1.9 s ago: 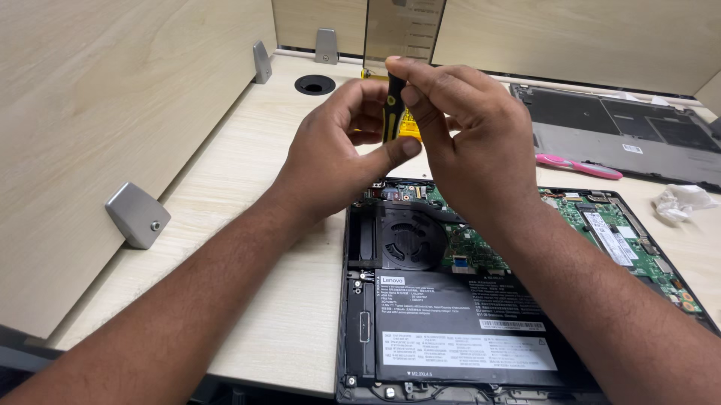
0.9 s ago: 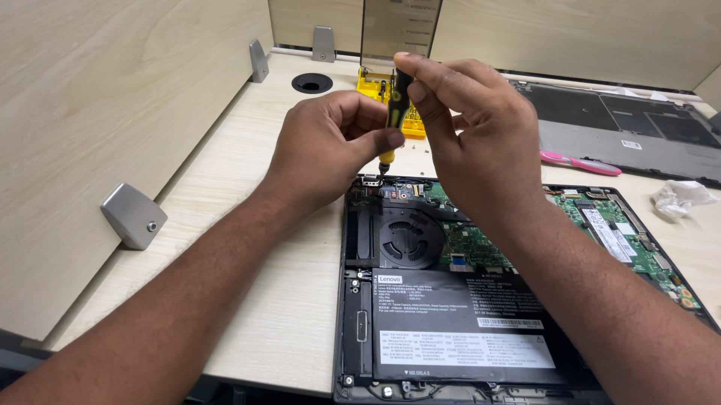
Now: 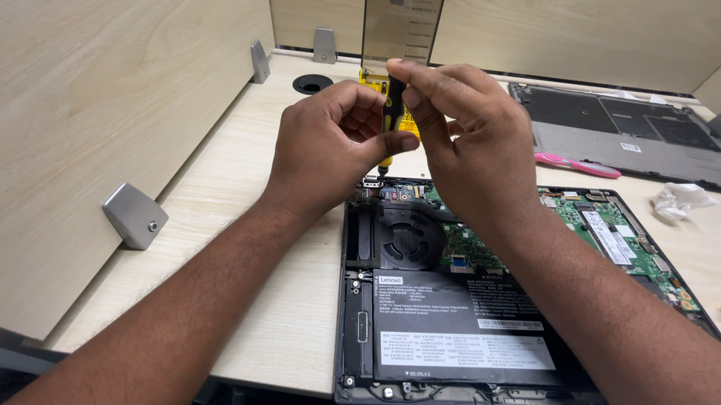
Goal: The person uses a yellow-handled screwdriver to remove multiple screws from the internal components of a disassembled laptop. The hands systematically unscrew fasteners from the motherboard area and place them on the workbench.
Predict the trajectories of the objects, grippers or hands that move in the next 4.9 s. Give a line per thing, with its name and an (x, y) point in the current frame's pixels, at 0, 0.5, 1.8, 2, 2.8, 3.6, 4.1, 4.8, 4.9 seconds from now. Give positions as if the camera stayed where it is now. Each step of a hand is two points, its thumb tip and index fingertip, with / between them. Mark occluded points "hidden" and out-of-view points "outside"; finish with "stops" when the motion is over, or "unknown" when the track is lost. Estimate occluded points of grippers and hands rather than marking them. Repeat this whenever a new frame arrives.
yellow and black screwdriver: (391, 119) (393, 119) (397, 121) (397, 122) (393, 123) (395, 126) (396, 123) (518, 113) (517, 114)
left hand: (413, 140)/(394, 117) (409, 134)/(406, 107) (399, 141)/(399, 136) (393, 126)/(411, 128) (407, 152)/(397, 139) (384, 141)/(413, 144) (393, 142)/(397, 147) (364, 105)/(371, 115) (361, 103)/(369, 113)
right hand: (407, 100)/(392, 72) (410, 101)/(394, 71) (415, 98)/(400, 71) (414, 96)/(403, 69) (412, 105)/(398, 69) (415, 108)/(400, 74) (394, 132)/(398, 67) (548, 96)/(570, 91) (549, 96)/(569, 90)

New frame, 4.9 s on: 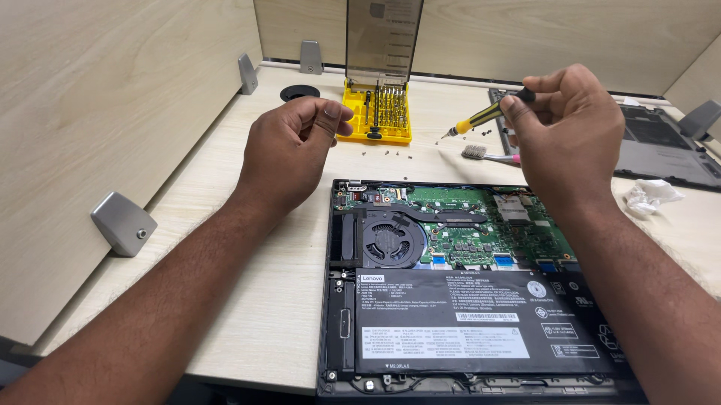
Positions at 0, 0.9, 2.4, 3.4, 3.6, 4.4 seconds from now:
yellow and black screwdriver: (484, 115) (479, 106) (448, 114) (446, 117) stops
small metal screw: (436, 143) (420, 137) (380, 148) (379, 164) stops
left hand: (336, 109)/(345, 118) (345, 114)/(345, 124) (369, 163)/(374, 151) (382, 175)/(375, 125) (382, 176)/(376, 126) (379, 172)/(370, 123)
right hand: (513, 97)/(530, 91) (520, 92)/(540, 81) (494, 89)/(501, 79) (488, 88)/(500, 76) stops

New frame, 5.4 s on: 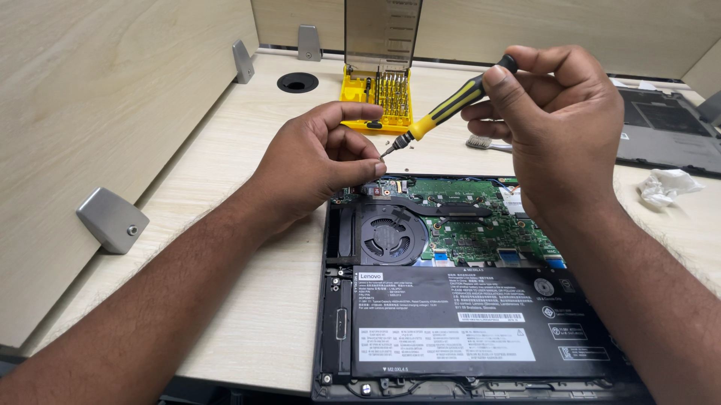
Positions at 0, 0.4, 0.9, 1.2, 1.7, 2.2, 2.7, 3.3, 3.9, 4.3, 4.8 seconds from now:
yellow and black screwdriver: (451, 106) (444, 110) (421, 107) (428, 79) (423, 65) (353, 92) (360, 100) (356, 106) (353, 108) (342, 115) (344, 115)
small metal screw: (380, 159) (380, 169) (381, 174) (381, 159) (376, 156) (335, 173) (342, 175) (340, 177) stops
left hand: (383, 168)/(376, 113) (378, 178)/(373, 112) (381, 183)/(371, 109) (381, 168)/(367, 92) (375, 167)/(356, 83) (327, 149)/(333, 107) (334, 149)/(340, 105) (333, 148)/(339, 103) (347, 154)/(345, 114) (355, 152)/(345, 135) (352, 138)/(351, 125)
right hand: (495, 74)/(508, 60) (480, 79)/(495, 63) (421, 105)/(456, 50) (421, 97)/(472, 18) (413, 78)/outside (353, 114)/(371, 16) (360, 120)/(377, 29) (357, 126)/(373, 41) (351, 131)/(361, 43) (351, 105)/(336, 57) (363, 98)/(338, 53)

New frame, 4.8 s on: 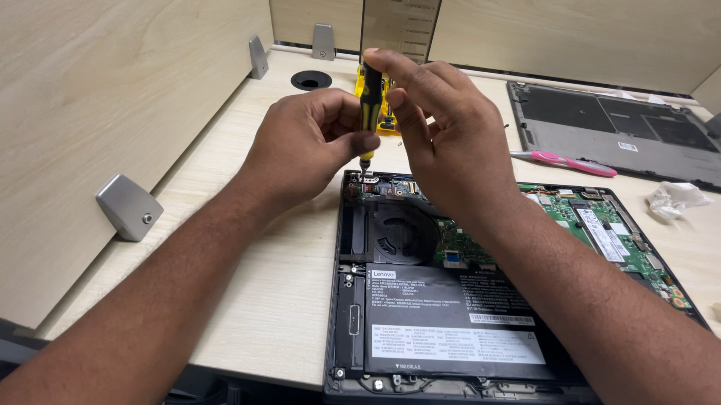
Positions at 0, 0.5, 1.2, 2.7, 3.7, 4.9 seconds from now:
left hand: (374, 138)/(373, 125) (366, 112)/(368, 69) (375, 121)/(376, 70) (381, 122)/(378, 61) (383, 136)/(368, 78) (393, 134)/(372, 77)
right hand: (391, 98)/(371, 54) (404, 96)/(384, 56) (419, 102)/(388, 52) (429, 110)/(387, 55) (427, 118)/(384, 57) (427, 116)/(383, 59)

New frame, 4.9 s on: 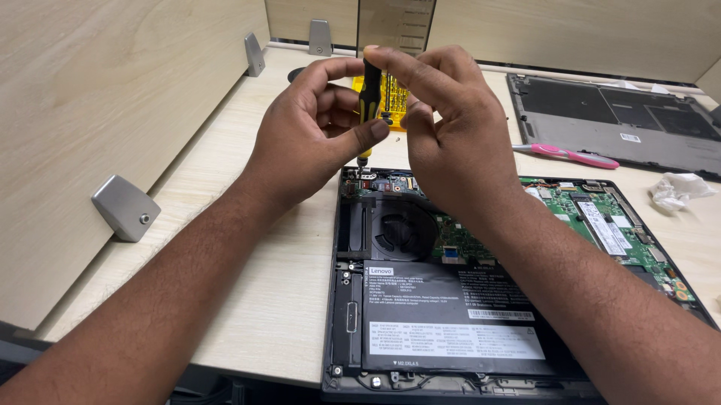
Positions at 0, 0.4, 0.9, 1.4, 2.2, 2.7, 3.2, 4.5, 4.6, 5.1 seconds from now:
yellow and black screwdriver: (368, 110) (368, 111) (369, 110) (370, 102) (370, 99) (370, 98) (361, 103) (435, 86) (443, 87) (456, 85)
small metal screw: (359, 177) (360, 177) (358, 172) (357, 165) (358, 153) (361, 150) (356, 155) (356, 170) stops
left hand: (385, 129)/(363, 71) (378, 130)/(360, 79) (366, 124)/(365, 72) (353, 129)/(354, 115) (356, 107)/(354, 106) (354, 111)/(355, 104) (356, 115)/(361, 107) (322, 80)/(325, 96) (331, 80)/(332, 96) (339, 64)/(334, 92)
right hand: (420, 110)/(373, 53) (422, 110)/(377, 53) (419, 102)/(376, 47) (427, 114)/(379, 53) (432, 97)/(422, 117) (442, 104)/(421, 117) (424, 102)/(395, 108) (450, 76)/(475, 45) (457, 73)/(484, 39) (487, 77)/(505, 67)

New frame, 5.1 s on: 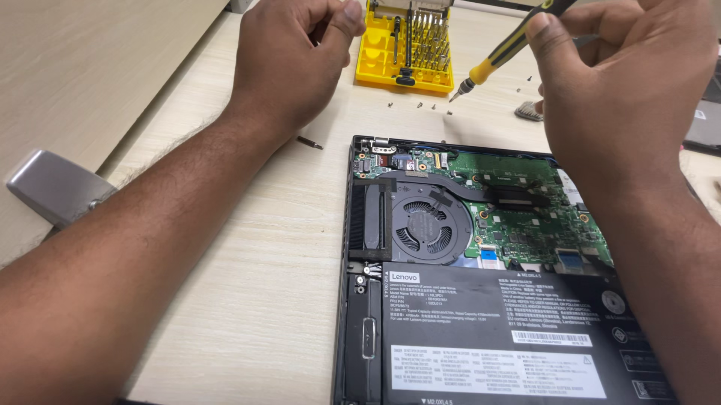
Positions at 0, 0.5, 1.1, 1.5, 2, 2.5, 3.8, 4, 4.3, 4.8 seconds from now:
yellow and black screwdriver: (509, 45) (501, 53) (508, 23) (502, 22) (502, 23) (485, 35) (444, 40) (444, 41) (444, 40) (426, 52)
small metal screw: (449, 113) (446, 111) (423, 66) (426, 57) (428, 69) (419, 102) (407, 111) (402, 114) (395, 122) (379, 147)
left hand: (355, 9)/(346, 47) (360, 10)/(351, 46) (417, 80)/(413, 66) (416, 55)/(417, 54) (415, 99)/(399, 91) (416, 114)/(402, 104) (413, 123)/(397, 109) (404, 129)/(388, 114) (397, 137)/(383, 117) (359, 133)/(352, 124)
right hand: (553, 37)/(581, 24) (540, 33)/(566, 31) outside/(560, 14) (566, 7)/(556, 16) (566, 4)/(551, 49) outside/(529, 52) (467, 48)/(497, 23) (467, 44)/(508, 13) (460, 51)/(508, 10) (424, 65)/outside

